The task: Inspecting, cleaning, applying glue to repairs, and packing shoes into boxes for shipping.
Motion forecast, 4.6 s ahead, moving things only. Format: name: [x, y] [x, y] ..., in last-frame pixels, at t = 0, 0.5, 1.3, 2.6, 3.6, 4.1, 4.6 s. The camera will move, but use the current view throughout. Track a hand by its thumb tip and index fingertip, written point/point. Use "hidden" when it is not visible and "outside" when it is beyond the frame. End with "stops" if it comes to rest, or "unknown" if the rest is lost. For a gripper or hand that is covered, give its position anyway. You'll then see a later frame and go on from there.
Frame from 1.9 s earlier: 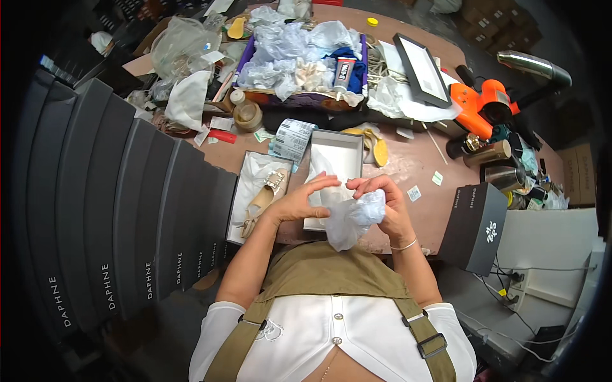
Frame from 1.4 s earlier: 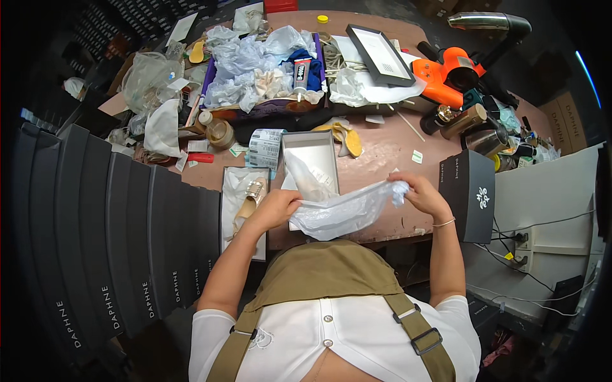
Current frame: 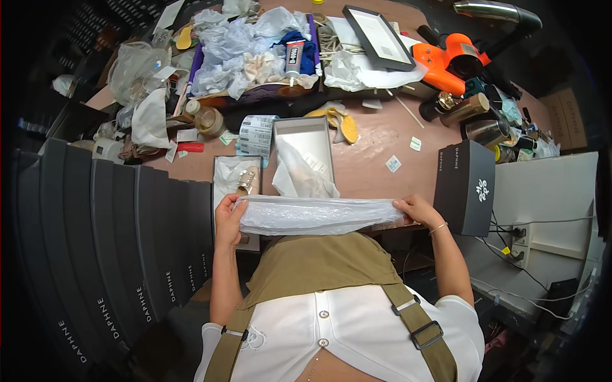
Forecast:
beige slingback shoe with jeweled buckle: [245, 185] [245, 185] [248, 207] [287, 229] [288, 234] [295, 231] [294, 231]
translucent plastic shoe bag: [318, 215] [292, 209] [326, 182] [321, 203] [331, 214] [336, 217] [335, 218]
left hand: [243, 200]/[241, 196] [252, 201]/[250, 196] [249, 212]/[246, 214] [287, 237]/[278, 211] [306, 219]/[297, 200] stops
right hand: [396, 203]/[401, 211] [319, 196]/[322, 195] [352, 183]/[352, 182] [327, 184]/[316, 190] [332, 191]/[320, 198] stops

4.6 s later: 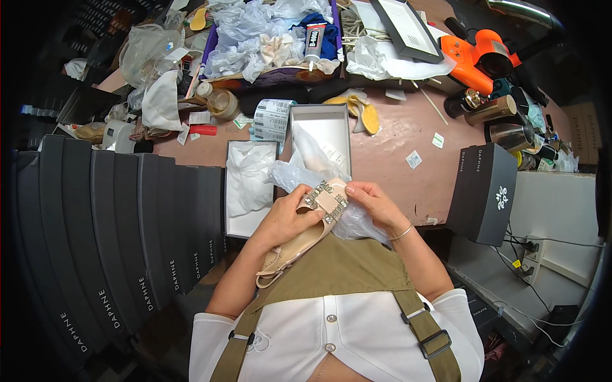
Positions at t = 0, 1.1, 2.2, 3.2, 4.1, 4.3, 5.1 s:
beige slingback shoe with jeweled buckle: [304, 229] [304, 230] [253, 216] [273, 182] [266, 185] [295, 168] [329, 143]
translucent plastic shoe bag: [349, 215] [356, 179] [463, 165] [355, 166] [317, 150] [326, 136] [328, 126]
shoe wrapped in white bag: [312, 155] [312, 155] [409, 114] [328, 158] [300, 158] stops
left hand: [322, 213]/[312, 195] [315, 213]/[309, 187] [233, 205]/[242, 194] [258, 163]/[265, 149] [252, 171]/[258, 158] [281, 151]/[286, 139] [285, 165]/[276, 150]
right hand: [348, 188]/[336, 194] [373, 171]/[367, 162] [443, 104]/[440, 94] [342, 164]/[346, 155] [330, 161]/[327, 153] [325, 162]/[323, 156] [341, 166]/[338, 144]

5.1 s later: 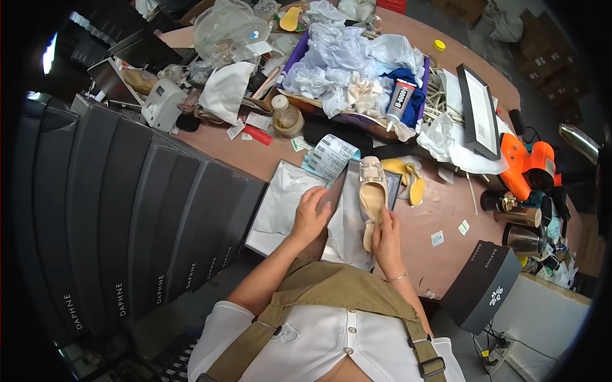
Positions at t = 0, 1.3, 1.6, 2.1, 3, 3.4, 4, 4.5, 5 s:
white tissue paper sheet: [285, 199] [336, 239] [352, 249] stops
small white packet with blue label: hidden hidden hidden hidden [245, 116] [306, 138] [331, 221] [342, 259] [339, 250]
left hand: [329, 207]/[326, 190] [328, 260]/[329, 257] [339, 253]/[337, 251] [317, 190]/[318, 185] [249, 118]/[246, 121] [291, 174]/[290, 171] [328, 217]/[332, 209] [347, 255]/[352, 230] [344, 239]/[343, 231]
right hand: [378, 227]/[383, 206] [339, 249]/[337, 241] [369, 235]/[367, 225] [376, 199]/[377, 178] [376, 207]/[376, 200] [375, 202]/[375, 186] [360, 250]/[365, 226] [361, 242]/[355, 229] [361, 240]/[366, 227]

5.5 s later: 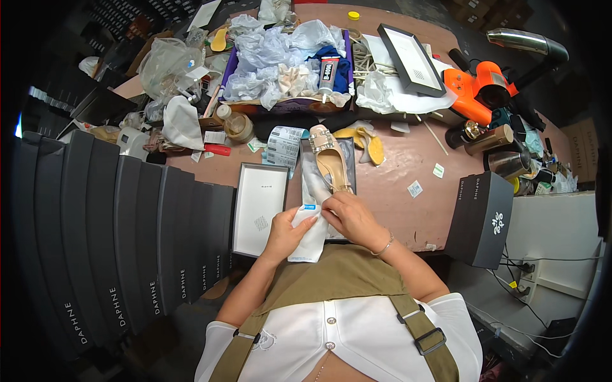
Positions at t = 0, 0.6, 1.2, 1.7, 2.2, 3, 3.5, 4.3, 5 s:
small white packet with blue label: [308, 233] [306, 220] [311, 218] [310, 218] [309, 218] [308, 218] [308, 219] [308, 219] [219, 144]
left hand: [314, 217]/[314, 213] [305, 203]/[307, 202] [309, 203]/[312, 201] [308, 202]/[311, 201] [307, 203]/[310, 201] [306, 203]/[308, 202] [306, 203]/[308, 202] [306, 203]/[309, 200] [210, 144]/[202, 145]
right hand: [327, 210]/[329, 206] [359, 157]/[358, 157] [344, 149]/[344, 147] [344, 145]/[345, 144] [343, 146]/[342, 145] [340, 148]/[339, 147] [338, 149]/[340, 148] [335, 145]/[341, 146] [363, 175]/[361, 175]

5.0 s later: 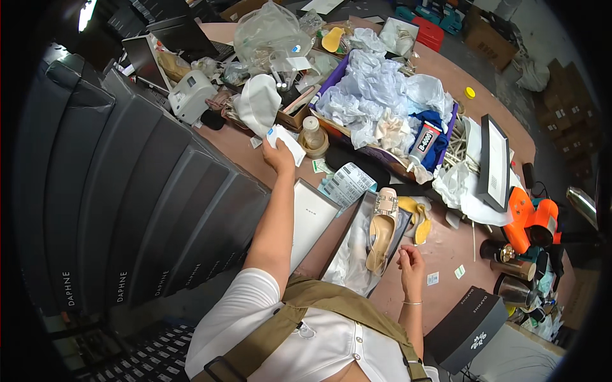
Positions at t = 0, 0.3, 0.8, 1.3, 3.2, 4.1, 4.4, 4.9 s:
beige slingback shoe with jeweled buckle: [382, 230] [382, 230] [382, 230] [382, 230] [411, 278] [378, 228] [380, 236] hidden
translucent plastic shoe bag: hidden hidden [398, 228] [398, 228] [380, 235] [396, 220] [396, 220] hidden
dark gray shoebox lid with white interior: [306, 222] [306, 222] [306, 222] [306, 222] [306, 222] [306, 222] [295, 226] [385, 274]
small white packet with blue label: [286, 144] [284, 135] [274, 125] [267, 120] hidden hidden hidden hidden
left hand: [277, 140]/[269, 135] [276, 126]/[273, 125] [272, 118]/[266, 116] [276, 121]/[271, 123] [376, 235]/[382, 230] [334, 190]/[334, 175] [305, 257]/[299, 251] [340, 286]/[344, 267]
right hand: [402, 251]/[400, 249] [395, 254]/[393, 252] [393, 256]/[393, 253] [390, 258]/[391, 255] [413, 297]/[413, 282] [376, 244]/[388, 238] [384, 268]/[395, 253] [394, 289]/[391, 277]

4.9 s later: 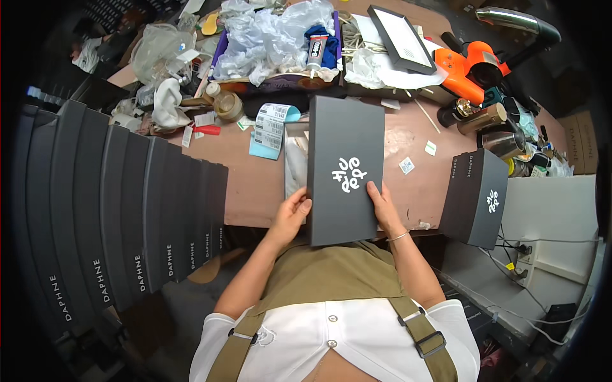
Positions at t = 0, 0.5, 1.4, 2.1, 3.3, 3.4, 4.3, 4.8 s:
dark gray shoebox base: [301, 172] [314, 176] [323, 336] [324, 350] hidden hidden hidden hidden
dark gray shoebox lid with white interior: [345, 172] [315, 168] [324, 331] [328, 346] hidden hidden hidden hidden
crumpled white wrapping bag: hidden hidden [318, 237] [318, 237] [318, 237] [318, 237] [324, 288] [409, 254]
left hand: [307, 204]/[303, 187] [294, 176]/[293, 177] [350, 284]/[349, 277] [327, 283]/[326, 275] [271, 304]/[266, 285] [271, 298]/[267, 279] [319, 272]/[324, 273] [340, 252]/[341, 247]
right hand: [365, 184]/[360, 178] [328, 177]/[336, 170] [320, 340]/[324, 344] [325, 355]/[322, 359] [318, 291]/[325, 285] [315, 275]/[325, 267] [342, 292]/[344, 287] [414, 275]/[412, 277]

